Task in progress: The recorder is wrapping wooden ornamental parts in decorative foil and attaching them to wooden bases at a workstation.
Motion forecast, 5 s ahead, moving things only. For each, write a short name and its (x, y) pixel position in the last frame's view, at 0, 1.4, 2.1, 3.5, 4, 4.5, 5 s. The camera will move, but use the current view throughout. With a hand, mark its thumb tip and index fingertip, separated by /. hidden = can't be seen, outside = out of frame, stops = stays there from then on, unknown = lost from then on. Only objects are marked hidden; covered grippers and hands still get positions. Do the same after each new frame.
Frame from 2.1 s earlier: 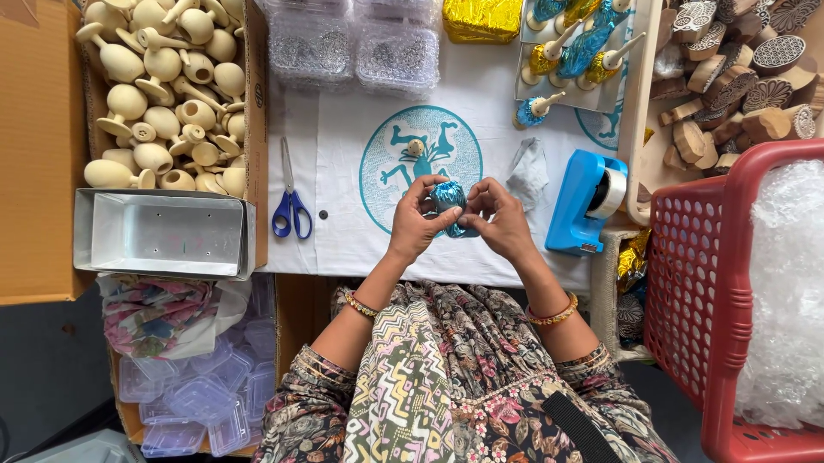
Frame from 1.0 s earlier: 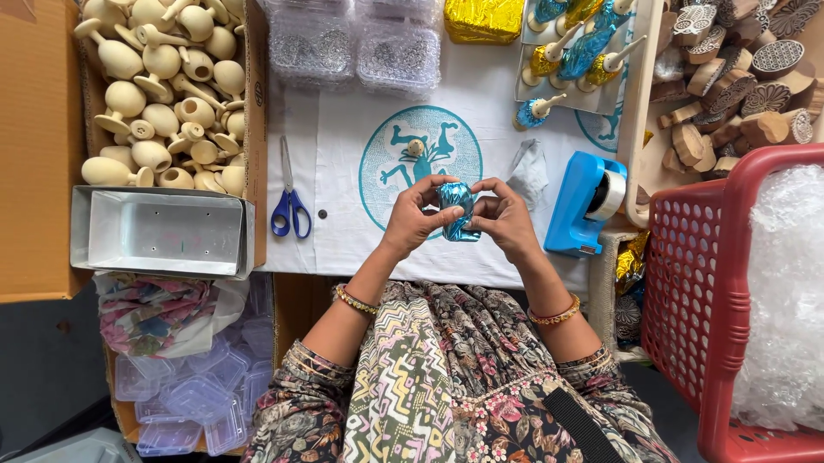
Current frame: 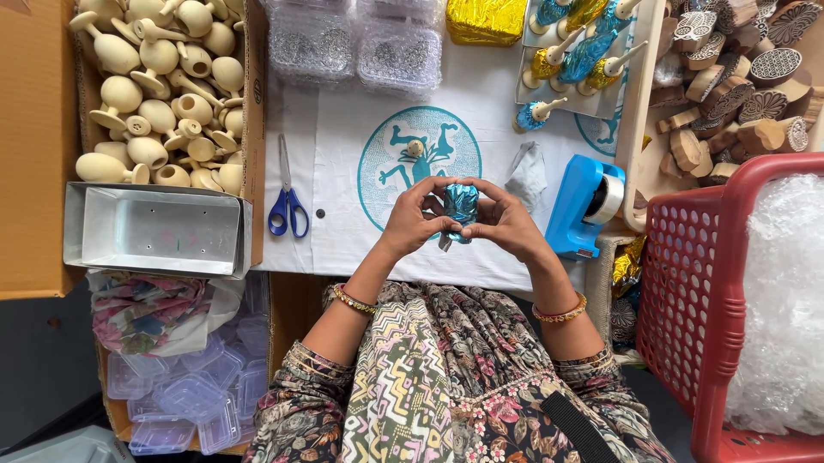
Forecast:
wooden ornament with blue foil: (460, 208) (478, 194) (473, 199) (458, 202) (456, 201) (450, 203) (460, 216)
left hand: (459, 225)/(457, 183) (448, 212)/(460, 200) (453, 207)/(453, 203) (459, 223)/(463, 207) (457, 223)/(461, 207) (456, 223)/(458, 210) (454, 220)/(456, 218)
right hand: (464, 230)/(462, 183) (474, 207)/(485, 170) (471, 213)/(475, 176) (468, 210)/(468, 197) (469, 210)/(475, 206) (465, 217)/(467, 206) (470, 217)/(471, 213)

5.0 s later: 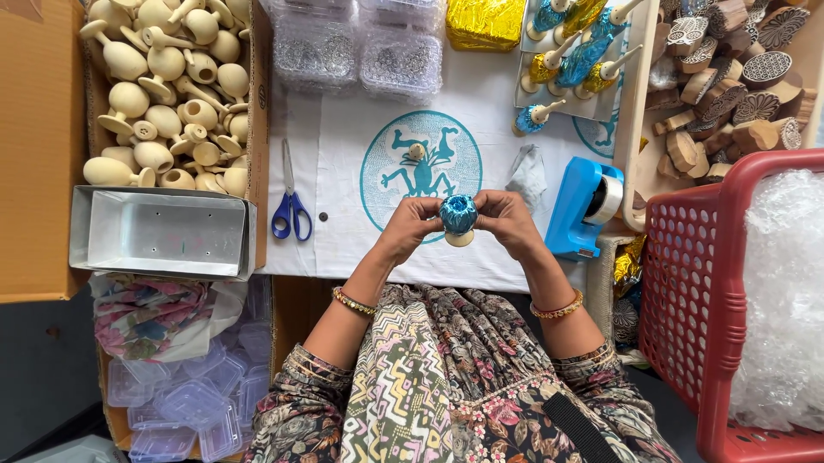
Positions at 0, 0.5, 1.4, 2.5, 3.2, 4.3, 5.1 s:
wooden ornament with blue foil: (458, 217) (458, 198) (447, 203) (448, 196) (443, 193) (457, 212) (484, 203)
left hand: (452, 222)/(455, 219) (452, 219)/(453, 212) (448, 223)/(454, 215) (446, 215)/(444, 211) (454, 214)/(449, 207) (457, 231)/(461, 224) (490, 223)/(494, 217)
right hand: (468, 218)/(469, 214) (467, 208)/(471, 204) (458, 217)/(464, 215) (459, 210)/(464, 204) (457, 207)/(461, 202) (469, 218)/(485, 213) (589, 242)/(591, 241)

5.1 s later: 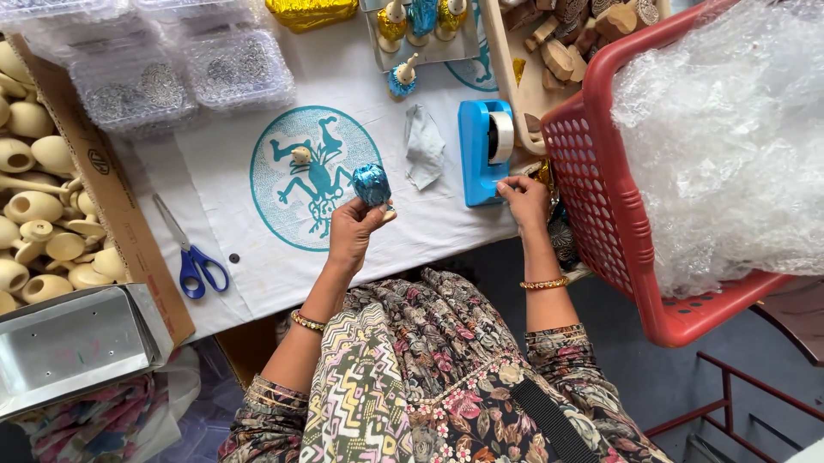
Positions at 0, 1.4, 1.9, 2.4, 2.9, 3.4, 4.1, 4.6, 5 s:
wooden ornament with blue foil: (372, 189) (394, 190) (381, 193) (373, 192) (363, 187) (356, 190) (361, 193) (356, 188) (344, 181)
left hand: (384, 206)/(388, 199) (400, 211)/(407, 208) (387, 213)/(394, 208) (383, 213)/(387, 204) (375, 210)/(376, 202) (366, 212)/(371, 204) (377, 216)/(374, 201) (371, 208)/(371, 195) (363, 200)/(360, 185)
right hand: (496, 186)/(499, 185) (436, 214)/(437, 208) (408, 224)/(406, 220) (391, 218)/(383, 213) (387, 224)/(376, 177) (384, 219)/(361, 177) (385, 209)/(373, 160) (383, 196)/(381, 192) (417, 165)/(417, 167)

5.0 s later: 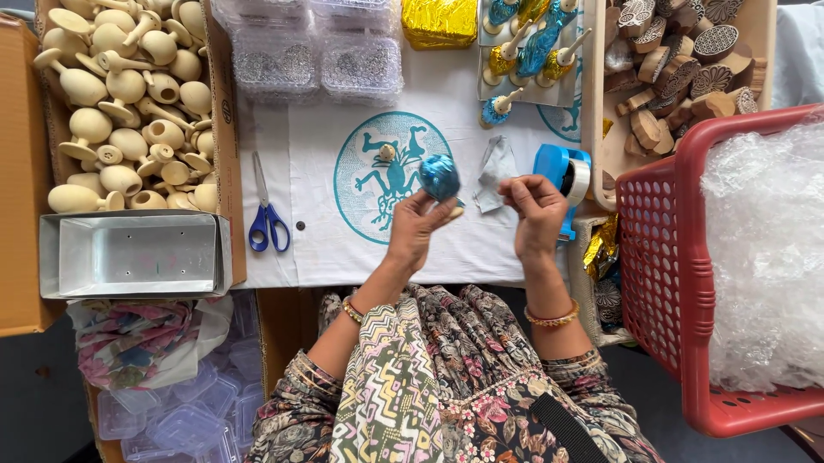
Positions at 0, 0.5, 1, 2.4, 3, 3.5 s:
wooden ornament with blue foil: (440, 181) (448, 191) (446, 199) (448, 197) (455, 206) (436, 185)
left hand: (453, 203)/(453, 188) (457, 212)/(458, 204) (455, 224)/(454, 212) (457, 219)/(459, 209) (461, 226)/(464, 219) (447, 203)/(449, 193)
right hand: (512, 184)/(511, 186) (466, 215)/(467, 211) (463, 222)/(464, 218) (468, 216)/(471, 205) (466, 211)/(477, 205) (455, 213)/(452, 192)

